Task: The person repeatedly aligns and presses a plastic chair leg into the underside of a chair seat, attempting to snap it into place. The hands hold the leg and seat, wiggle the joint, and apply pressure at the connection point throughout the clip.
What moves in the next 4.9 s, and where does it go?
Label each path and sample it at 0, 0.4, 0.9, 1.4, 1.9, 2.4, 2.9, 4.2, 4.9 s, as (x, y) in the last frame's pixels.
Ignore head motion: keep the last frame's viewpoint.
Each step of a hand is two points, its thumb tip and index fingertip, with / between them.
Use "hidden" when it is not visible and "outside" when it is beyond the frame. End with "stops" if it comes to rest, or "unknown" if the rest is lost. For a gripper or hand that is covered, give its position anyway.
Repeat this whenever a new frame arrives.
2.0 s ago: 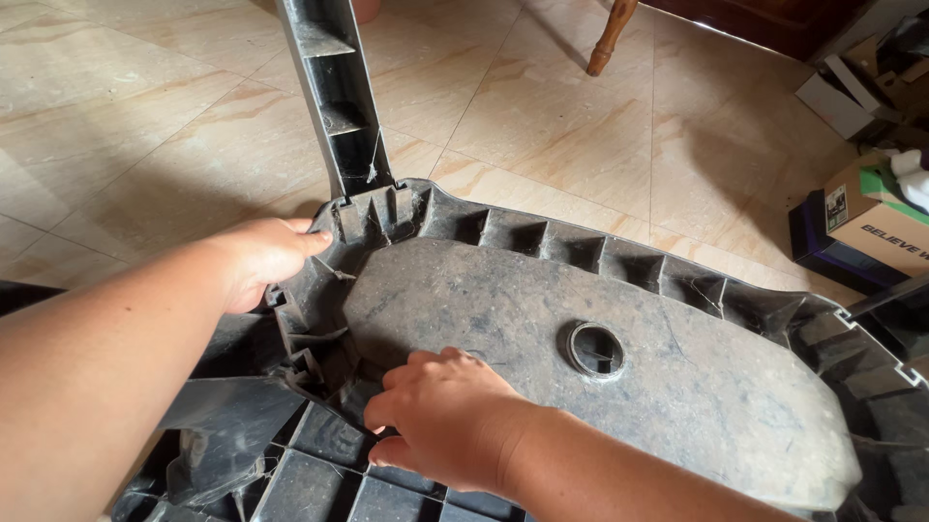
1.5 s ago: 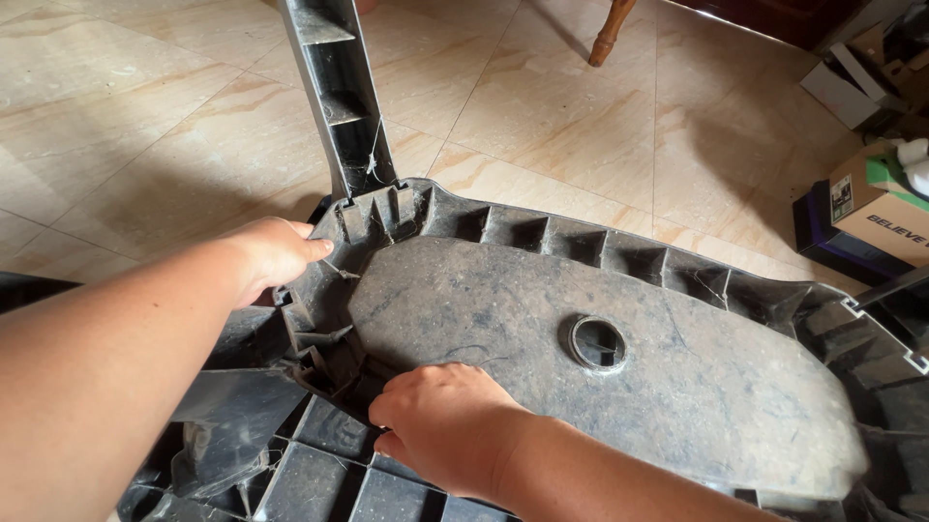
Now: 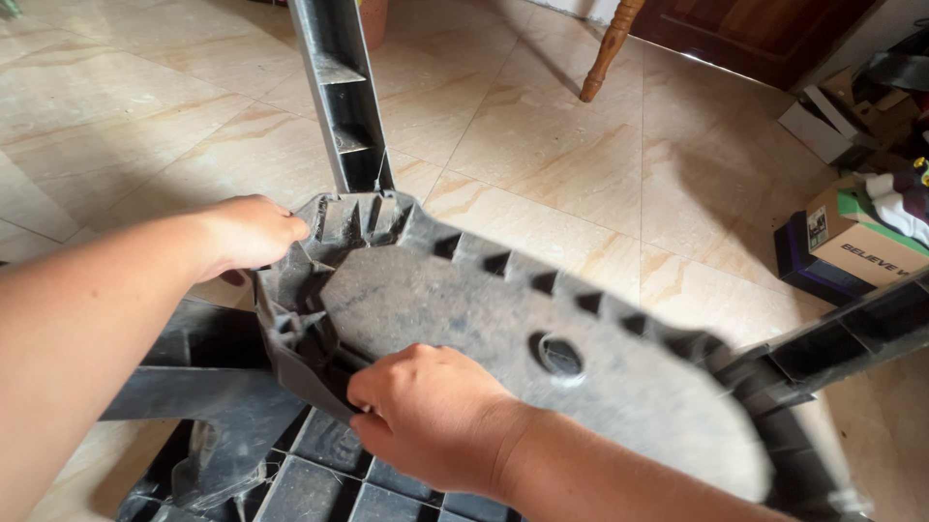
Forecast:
oval gray plastic ribbed panel with center hole: (537, 362) (462, 370) (516, 316) (518, 285) (545, 301) (554, 322) (549, 315) (566, 318) (554, 305)
left hand: (303, 232)/(298, 251) (366, 238)/(353, 247) (280, 176)/(282, 183) (215, 174)/(224, 174) (243, 225)/(228, 188) (279, 248)/(292, 221) (268, 250)/(277, 215) (272, 241)/(275, 201) (280, 211)/(306, 188)
right hand: (374, 427)/(389, 428) (426, 429)/(424, 431) (539, 342)/(534, 315) (519, 476)/(545, 435) (548, 483)/(558, 470) (540, 481)/(557, 475) (553, 491)/(542, 460) (492, 462)/(402, 414) (508, 424)/(395, 384)

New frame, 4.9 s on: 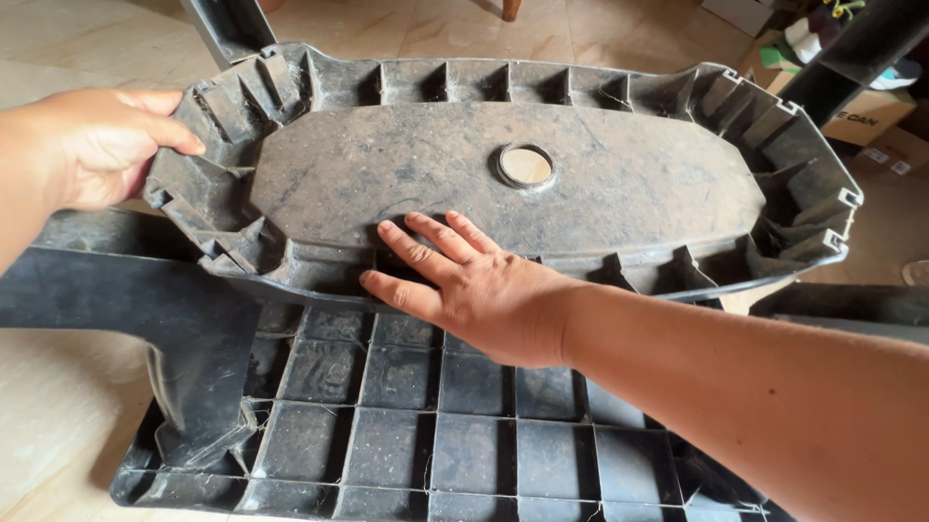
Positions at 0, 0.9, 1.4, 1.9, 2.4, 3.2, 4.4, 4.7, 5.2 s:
left hand: (199, 146)/(224, 123) (202, 118)/(205, 92) (202, 120)/(207, 104) (196, 122)/(198, 105) (193, 121)/(190, 100) unknown
right hand: (483, 291)/(356, 276) (464, 298)/(347, 253) (456, 297)/(337, 237) (460, 290)/(340, 236) (459, 291)/(343, 238) (463, 289)/(344, 240) (459, 289)/(348, 232) stops

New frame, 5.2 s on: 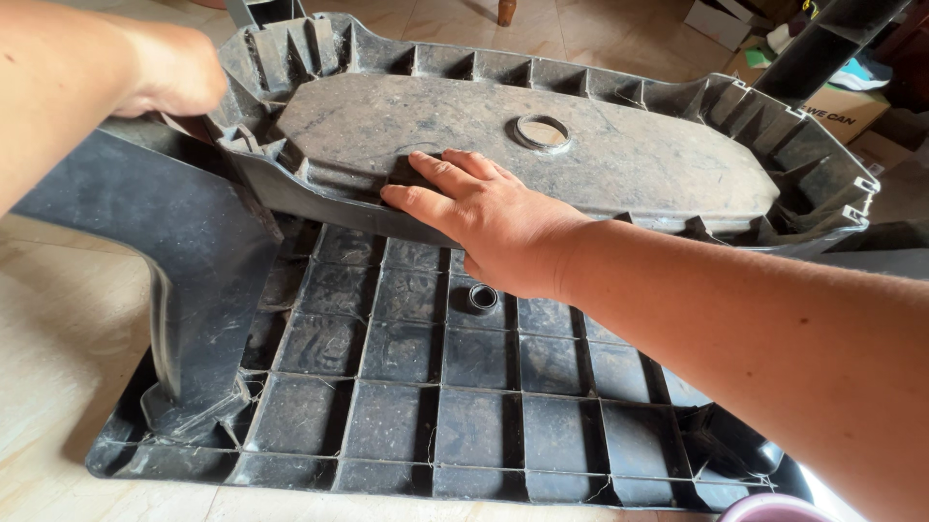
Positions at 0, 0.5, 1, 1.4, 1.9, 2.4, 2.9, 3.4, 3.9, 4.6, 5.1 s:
oval gray plastic ribbed panel with center hole: (530, 145) (530, 143) (534, 143) (515, 145) (530, 144) (532, 149) (548, 157) (557, 158) (555, 156) (544, 152) (542, 154)
right hand: (480, 251)/(376, 188) (476, 257)/(380, 185) (469, 246)/(454, 190) (712, 208)/(727, 190) (831, 352)/(817, 348) (808, 277)/(781, 272) (793, 272)/(770, 261) (773, 331)/(790, 338) (811, 285)/(861, 274) (814, 285)/(850, 267) (814, 285)/(849, 269)

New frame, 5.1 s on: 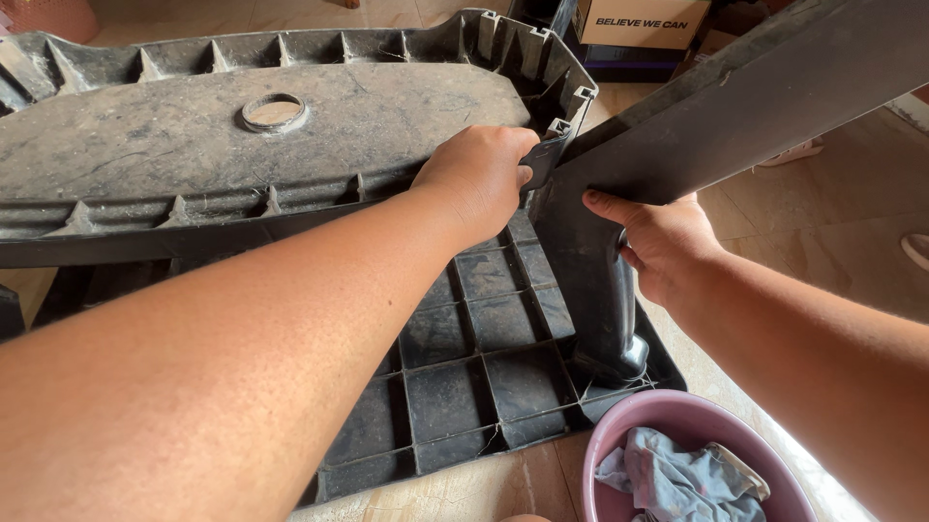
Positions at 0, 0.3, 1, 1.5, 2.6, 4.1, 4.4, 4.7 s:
oval gray plastic ribbed panel with center hole: (264, 132) (267, 131) (268, 125) (264, 128) (269, 127) (317, 161) (339, 169) (347, 162)
left hand: (527, 174)/(522, 175) (523, 173)/(520, 173) (507, 177)/(527, 170) (501, 184)/(547, 163) (506, 209)/(527, 135) (21, 110)/(14, 96) (6, 127)/(7, 109) outside
right hand: (582, 196)/(620, 173) (585, 196)/(626, 175) (590, 196)/(636, 180) (536, 174)/(548, 169) (542, 148)/(569, 106) (147, 137)/(148, 67) (179, 133)/(168, 67) (179, 120)/(167, 57)

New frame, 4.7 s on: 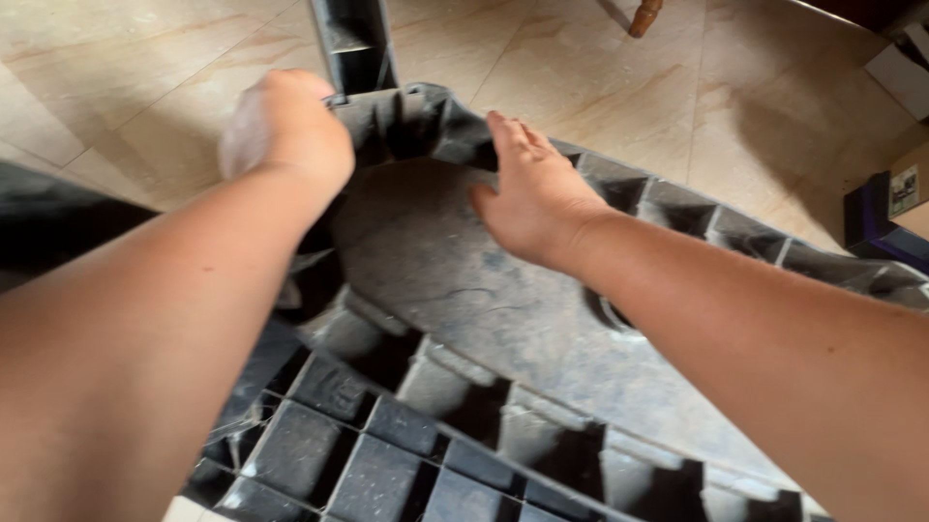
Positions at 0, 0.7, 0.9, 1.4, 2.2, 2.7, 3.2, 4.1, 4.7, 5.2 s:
oval gray plastic ribbed panel with center hole: (610, 312) (599, 329) (596, 330) (583, 322) (593, 329) (585, 325) (589, 328) (599, 317) (589, 303) (590, 308)
left hand: (307, 127)/(325, 96) (335, 100)/(355, 142) (347, 108)/(366, 141) (369, 30)/(311, 42) (363, 71)/(363, 69) (359, 86)/(370, 74) (356, 85)/(358, 64) (356, 106)/(344, 75) (366, 105)/(339, 89) (369, 108)/(363, 100)
right hand: (478, 188)/(499, 112) (418, 165)/(462, 81) (405, 165)/(444, 90) (436, 137)/(431, 105) (435, 153)/(430, 125) (427, 164)/(449, 155) (430, 166)/(450, 153) (440, 143)/(460, 109) (438, 117)/(442, 85) (465, 107)/(438, 95)

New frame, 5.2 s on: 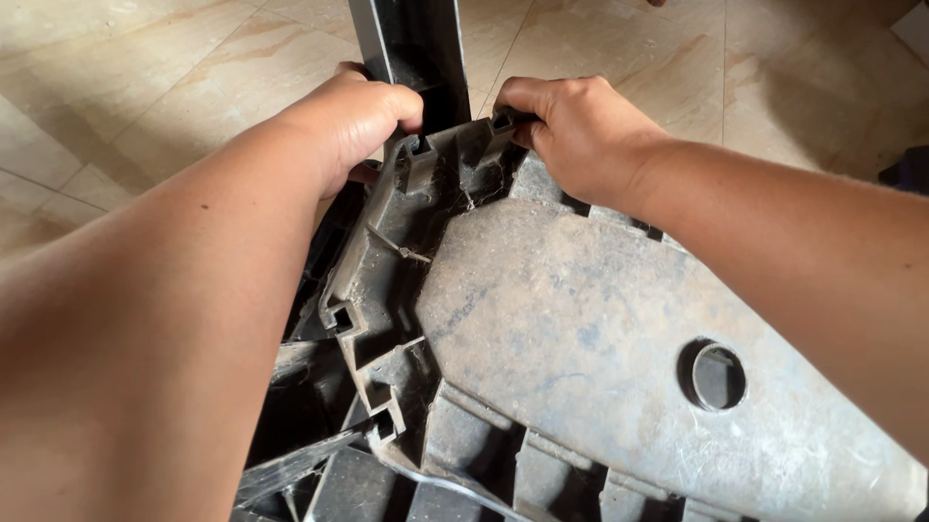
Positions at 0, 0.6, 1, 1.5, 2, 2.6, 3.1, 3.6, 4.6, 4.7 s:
oval gray plastic ribbed panel with center hole: (675, 362) (633, 358) (659, 412) (659, 412) (667, 416) (643, 408) (643, 386) (653, 404) (644, 347) (642, 347)
left hand: (417, 121)/(401, 104) (483, 182)/(450, 176) (430, 133)/(403, 136) (496, 169)/(478, 187) (432, 363)/(346, 328) (394, 433)/(361, 433) (398, 449)/(383, 429) (377, 387)/(367, 410) (486, 348)/(464, 332) (492, 357)/(471, 337)
right hand: (532, 126)/(495, 107) (573, 169)/(555, 177) (638, 162)/(646, 173) (682, 244)/(649, 180) (715, 427)/(721, 410) outside outside outside (695, 501)/(672, 480) (688, 495)/(670, 474)

